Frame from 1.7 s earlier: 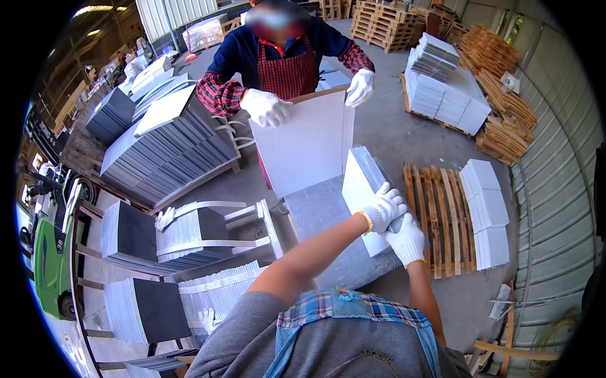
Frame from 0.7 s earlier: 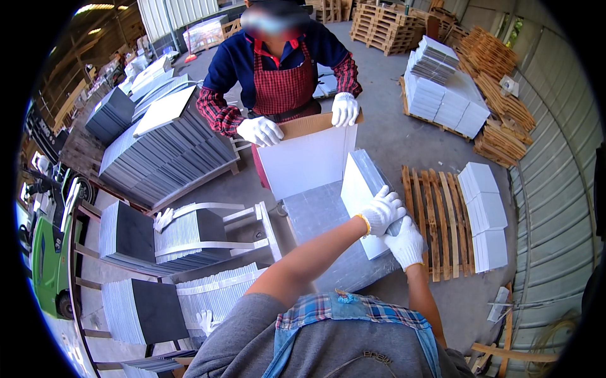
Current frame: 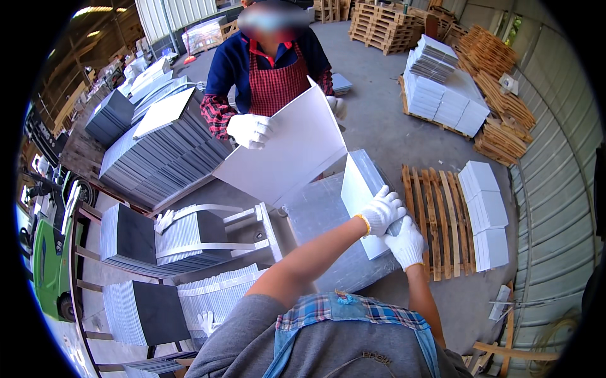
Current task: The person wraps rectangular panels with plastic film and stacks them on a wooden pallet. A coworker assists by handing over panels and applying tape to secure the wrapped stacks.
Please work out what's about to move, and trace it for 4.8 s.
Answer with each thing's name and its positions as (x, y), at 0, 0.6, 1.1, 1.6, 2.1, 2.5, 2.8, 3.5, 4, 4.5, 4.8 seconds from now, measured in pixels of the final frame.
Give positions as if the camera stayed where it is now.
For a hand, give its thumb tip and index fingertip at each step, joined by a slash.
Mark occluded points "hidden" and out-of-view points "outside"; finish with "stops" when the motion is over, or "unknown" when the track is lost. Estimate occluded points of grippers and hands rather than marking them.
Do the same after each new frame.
stack of gray panels with white facing: (367, 197) (366, 197) (367, 196) (367, 196) (371, 200) (372, 201) (374, 203) (377, 218) (381, 226) stops
white cardboard box: (286, 151) (286, 151) (286, 151) (286, 151) (286, 151) (286, 151) (286, 151) (286, 151) (428, 142) (397, 129) (390, 124)
right hand: (383, 235)/(404, 222) (382, 235)/(404, 221) (382, 234)/(404, 221) (381, 234)/(405, 218) (378, 239)/(412, 228) (376, 238)/(403, 230) (378, 237)/(401, 230) (378, 239)/(408, 232) (378, 238)/(403, 232) stops

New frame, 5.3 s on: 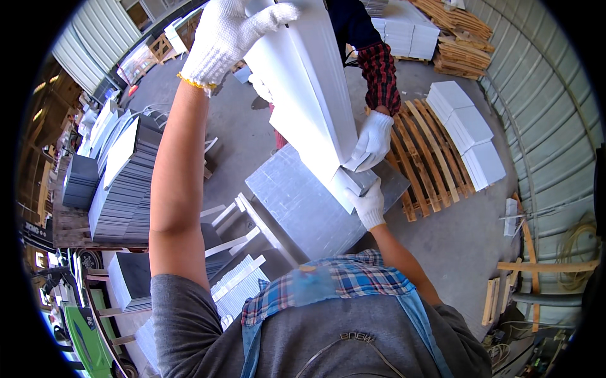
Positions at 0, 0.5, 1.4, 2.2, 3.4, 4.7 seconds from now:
white cardboard box: (301, 87) (280, 85) (291, 78) (305, 74) (333, 110) (327, 139)
left hand: (280, 18)/outside (228, 11)/outside (285, 138)/(283, 149) (298, 132)/(304, 131) (319, 169)/(321, 166) (322, 185)/(326, 187)
right hand: (345, 190)/(370, 177) (345, 191)/(371, 177) (346, 190)/(372, 176) (342, 194)/(367, 177) (345, 191)/(364, 173) (356, 144)/(372, 120)

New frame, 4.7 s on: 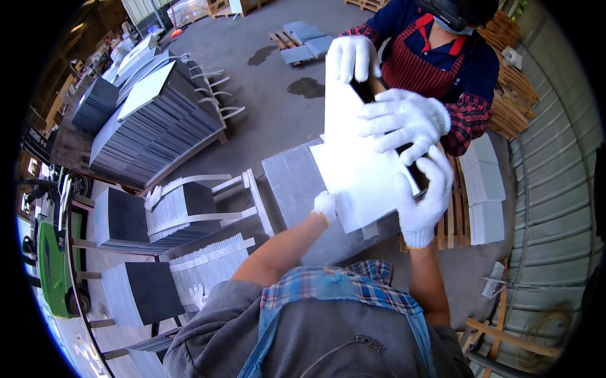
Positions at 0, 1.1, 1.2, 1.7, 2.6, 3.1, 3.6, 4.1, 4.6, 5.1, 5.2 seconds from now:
white cardboard box: (365, 156) (358, 183) (359, 183) (357, 183) (360, 188) (351, 184) (353, 182) (355, 185) (359, 188) (359, 177) (357, 178)
left hand: (337, 193)/(340, 196) (352, 136)/(335, 135) (352, 136)/(336, 133) (355, 133)/(337, 131) (361, 151)/(354, 135) (364, 148)/(342, 143) (368, 148)/(360, 141) (369, 149)/(365, 143) (368, 151)/(355, 139) (368, 148)/(350, 143) (368, 147)/(347, 144)
right hand: (398, 176)/(422, 161) (388, 204)/(409, 193) (385, 198)/(406, 187) (376, 223)/(385, 204) (373, 206)/(395, 193) (369, 207)/(396, 190) (375, 209)/(415, 193) (367, 212)/(398, 201) stops

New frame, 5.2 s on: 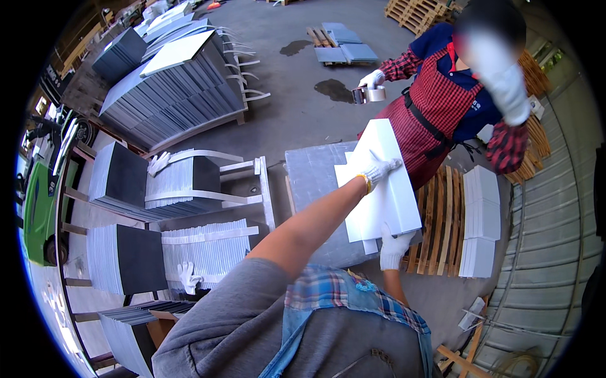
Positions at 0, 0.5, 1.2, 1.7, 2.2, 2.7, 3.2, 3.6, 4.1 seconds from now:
left hand: (402, 162)/(380, 155) (401, 161)/(379, 154) (400, 162)/(377, 155) (400, 162)/(379, 154) (399, 162)/(385, 153) (397, 159)/(379, 151) (390, 155)/(374, 147) (384, 150)/(376, 149) (382, 149)/(377, 145)
right hand: (383, 224)/(413, 219) (382, 224)/(411, 219) (383, 226)/(410, 221) (381, 225)/(406, 220) (378, 223)/(403, 222) (377, 223)/(403, 221) (372, 224)/(391, 223) (370, 223)/(398, 218) (383, 218)/(421, 214)

